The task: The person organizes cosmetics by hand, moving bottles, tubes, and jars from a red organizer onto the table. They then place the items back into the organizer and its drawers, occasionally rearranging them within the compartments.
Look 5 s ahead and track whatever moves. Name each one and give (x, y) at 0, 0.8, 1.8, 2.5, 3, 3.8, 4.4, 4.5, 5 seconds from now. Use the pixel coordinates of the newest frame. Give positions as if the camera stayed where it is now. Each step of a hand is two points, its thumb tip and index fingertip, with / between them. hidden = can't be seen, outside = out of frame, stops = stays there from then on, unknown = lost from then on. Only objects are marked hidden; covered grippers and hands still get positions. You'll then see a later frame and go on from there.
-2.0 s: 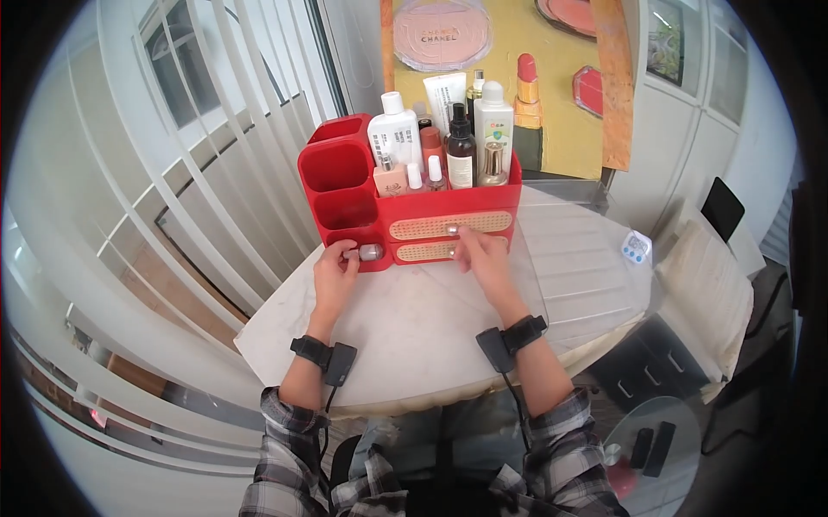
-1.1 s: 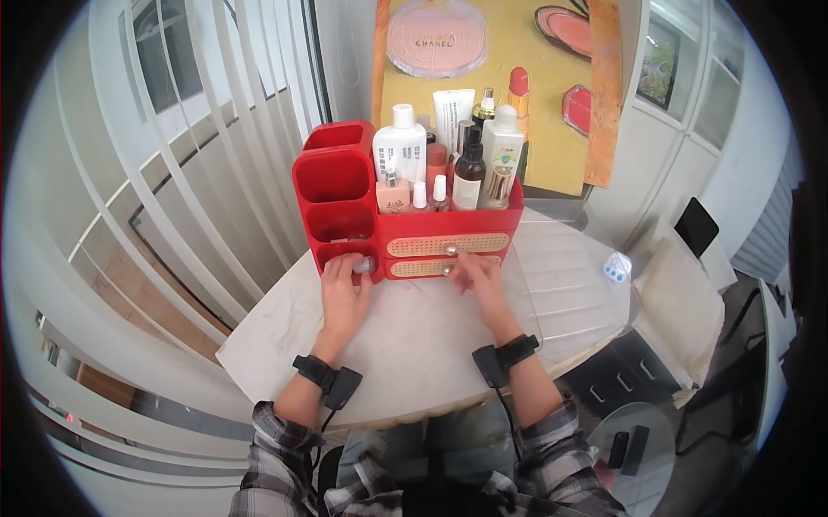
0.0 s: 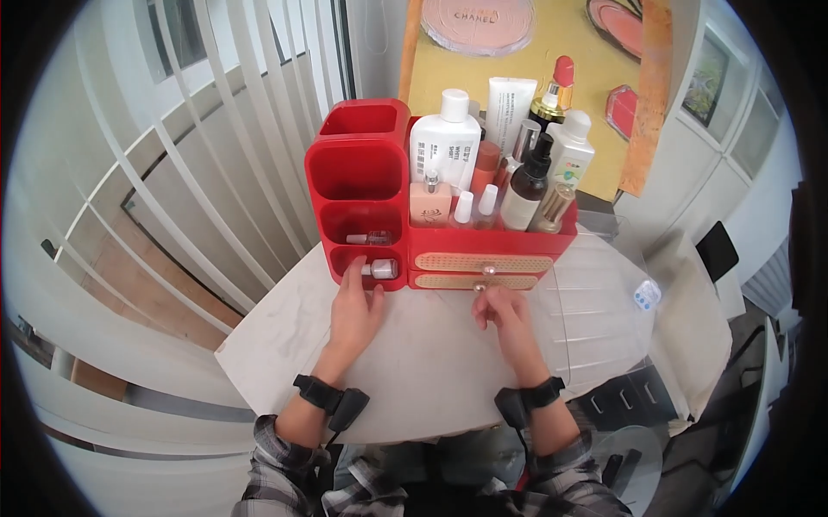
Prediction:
silver nail polish bottle with white cap: (380, 269) (378, 270) (361, 265) (367, 269) (372, 268) (375, 270) (353, 269) stops
left hand: (377, 289)/(364, 260) (372, 278)/(366, 263) (364, 261)/(363, 256) (363, 276)/(355, 269) (358, 275)/(360, 264) (378, 277)/(379, 265) (452, 211)/(434, 169) (452, 210)/(436, 169) (439, 204)/(423, 166)
right hand: (490, 289)/(479, 311) (477, 300)/(473, 316) (474, 304)/(472, 314) (474, 303)/(473, 312) (471, 303)/(466, 310) (474, 298)/(469, 306) (484, 288)/(476, 297) stops

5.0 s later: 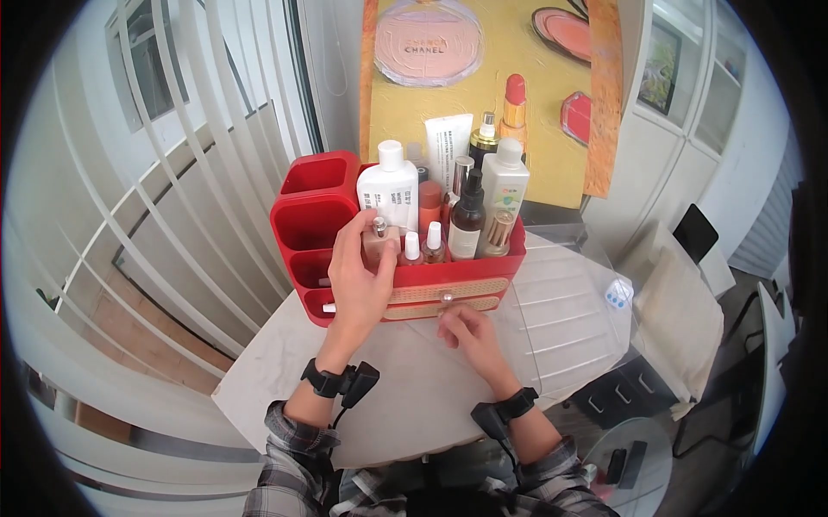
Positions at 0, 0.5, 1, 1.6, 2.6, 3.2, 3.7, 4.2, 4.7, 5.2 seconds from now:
square peach foundation bottle: (380, 242) (380, 242) (380, 242) (383, 242) (384, 242) (384, 244) (366, 238) (389, 303) (428, 339) (441, 349)
dark spray bottle with white label: (467, 220) (467, 220) (467, 220) (464, 226) (466, 221) (466, 217) (466, 216) (481, 210) (525, 297) (540, 280)
left hand: (391, 245)/(372, 213) (379, 241)/(367, 212) (384, 245)/(373, 212) (375, 255)/(362, 219) (374, 259)/(367, 226) (374, 258)/(369, 229) (360, 254)/(344, 221) (377, 309)/(375, 283) (422, 342)/(419, 329) (441, 352)/(435, 340)
right hand: (445, 316)/(440, 324) (444, 318)/(439, 329) (446, 314)/(440, 325) (460, 194)/(483, 170) (456, 205)/(483, 192) (449, 219)/(481, 200) (449, 224)/(482, 190) (464, 219)/(503, 190) (528, 292)/(554, 275) (525, 266)/(546, 255)

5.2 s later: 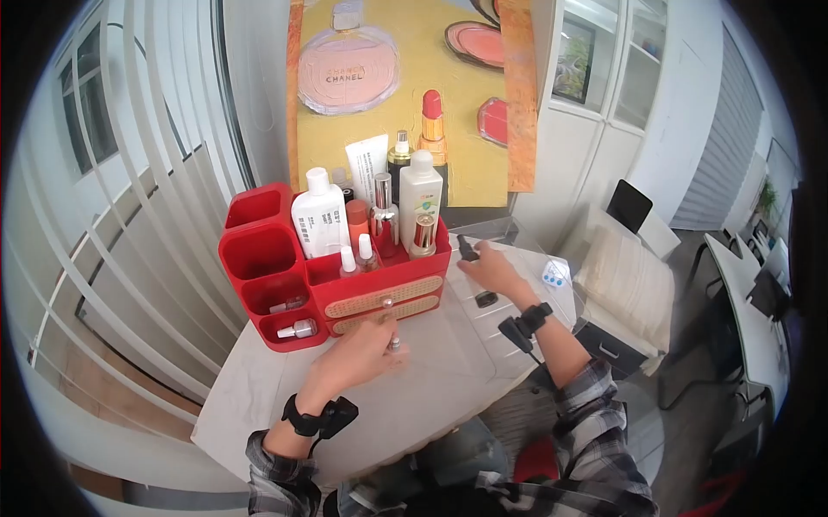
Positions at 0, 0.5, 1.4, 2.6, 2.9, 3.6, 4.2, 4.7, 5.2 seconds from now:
square peach foundation bottle: (396, 350) (399, 343) (498, 269) (470, 278) (471, 278) (469, 276) (468, 271) stops
dark spray bottle with white label: (477, 274) (458, 285) stops
small glass bottle with gold cap: (423, 235) (423, 235) (423, 235) (423, 235) (423, 235) (423, 235) (423, 234) (462, 206) (503, 248)
left hand: (396, 351)/(389, 342) (404, 348)/(390, 337) (405, 303)/(401, 288) (408, 305)/(405, 299) (409, 307)/(406, 300) (411, 311)/(410, 302) (348, 272)/(341, 259) (350, 277)/(339, 257) (353, 279)/(339, 255)
right hand: (460, 264)/(479, 250) (441, 264)/(454, 264) (495, 262)/(502, 269) (458, 301)/(473, 272) (459, 304)/(471, 273) (456, 295)/(457, 272) (425, 228)/(438, 209) (439, 210)/(456, 208) (492, 247)/(504, 242)

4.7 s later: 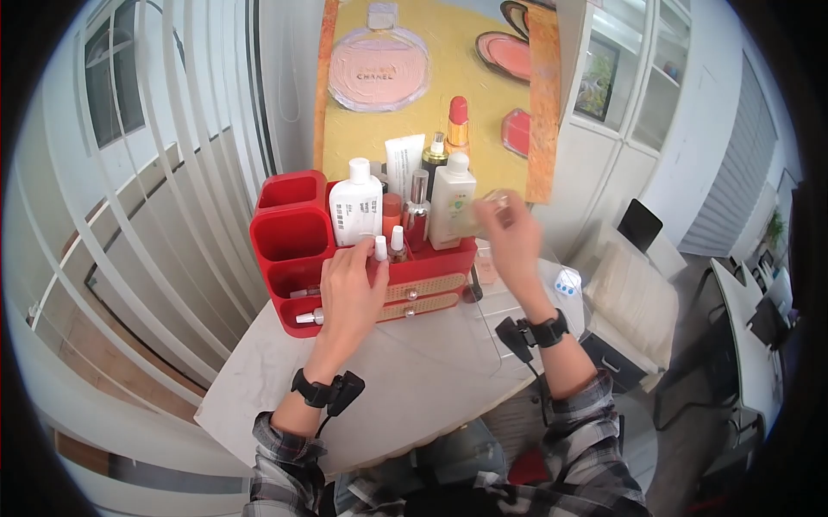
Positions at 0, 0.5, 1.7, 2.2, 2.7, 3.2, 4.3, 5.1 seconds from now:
small glass bottle with gold cap: (493, 207) (522, 253) (503, 255) stops
pink nail polish bottle with white cap: (380, 252) (380, 252) (381, 252) (382, 251) (381, 250) (372, 245) (527, 265) (526, 255)
left hand: (382, 265)/(374, 244) (385, 267)/(373, 243) (386, 266)/(374, 243) (387, 265)/(374, 243) (384, 263)/(373, 244) (374, 250)/(363, 234) (386, 264)/(382, 242) (394, 271)/(385, 241)
right hand: (473, 208)/(487, 208) (511, 251)/(523, 248) (496, 261)/(505, 252) (497, 260)/(507, 249) (497, 258)/(507, 254) (513, 258)/(517, 252) (522, 263)/(530, 275) (416, 246)/(426, 235)

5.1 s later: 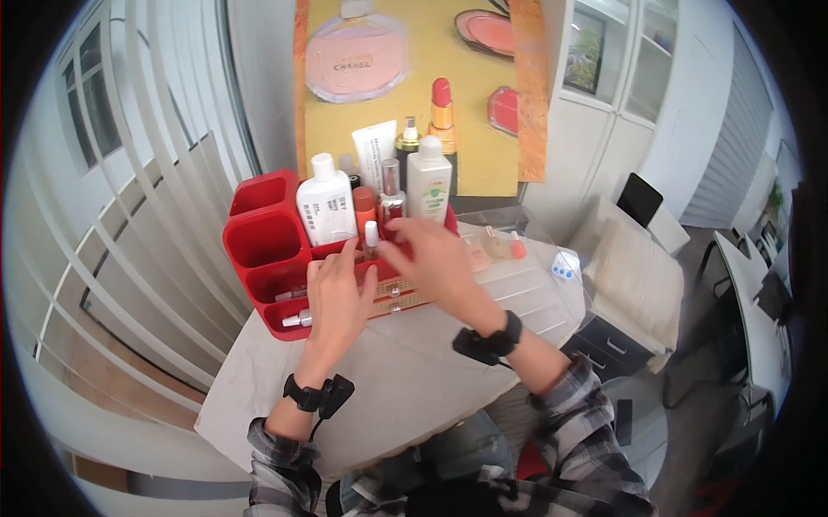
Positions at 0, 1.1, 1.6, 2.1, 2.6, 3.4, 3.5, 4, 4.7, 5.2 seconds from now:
amber nail polish bottle with white cap: (371, 240) (514, 241) (516, 236) hidden hidden (505, 244) stops
tall white bottle with green logo: (428, 186) (428, 186) (428, 186) (426, 192) (470, 172) (492, 308) stops
shiny silver bottle: (392, 198) (392, 198) (392, 198) (392, 198) (392, 198) (392, 198) (392, 198) (392, 198) (460, 175) (513, 270)
left hand: (370, 269)/(357, 240) (371, 273)/(361, 248) (372, 273)/(361, 249) (374, 275)/(363, 251) stops
right hand: (389, 242)/(399, 230) (510, 244)/(522, 251) (511, 241)/(522, 240) (427, 202)/(446, 183) (451, 182)/(472, 168) (476, 303)/(505, 304) (477, 302)/(506, 305) (449, 243)/(469, 233) (441, 186)/(455, 188) (509, 285)/(527, 286)

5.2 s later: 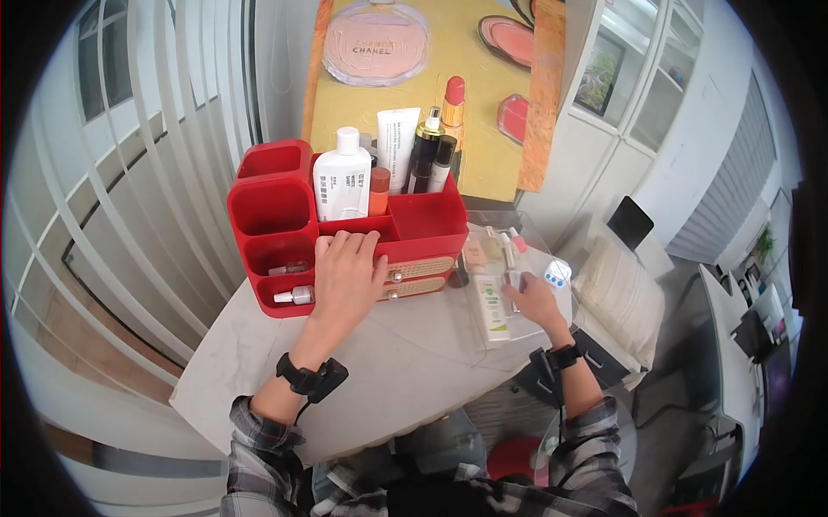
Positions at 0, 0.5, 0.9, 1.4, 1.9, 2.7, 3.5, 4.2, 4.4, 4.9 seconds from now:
orange cosmetic tube: (378, 191) (378, 191) (378, 191) (378, 191) (399, 170) (514, 271) (515, 275) stops
slim white bottle with black cap: (441, 164) (441, 164) (441, 164) (441, 164) (441, 164) (441, 164) (434, 164) (525, 214) (535, 266) (528, 270)
right hand: (505, 285)/(522, 289) (498, 286)/(513, 292) (500, 277)/(510, 282) (425, 215)/(431, 198) (397, 174)/(410, 166) (508, 273)/(519, 272) (437, 166)/(452, 157) (519, 217)/(532, 218) (527, 267)/(538, 265) (524, 269)/(531, 272)

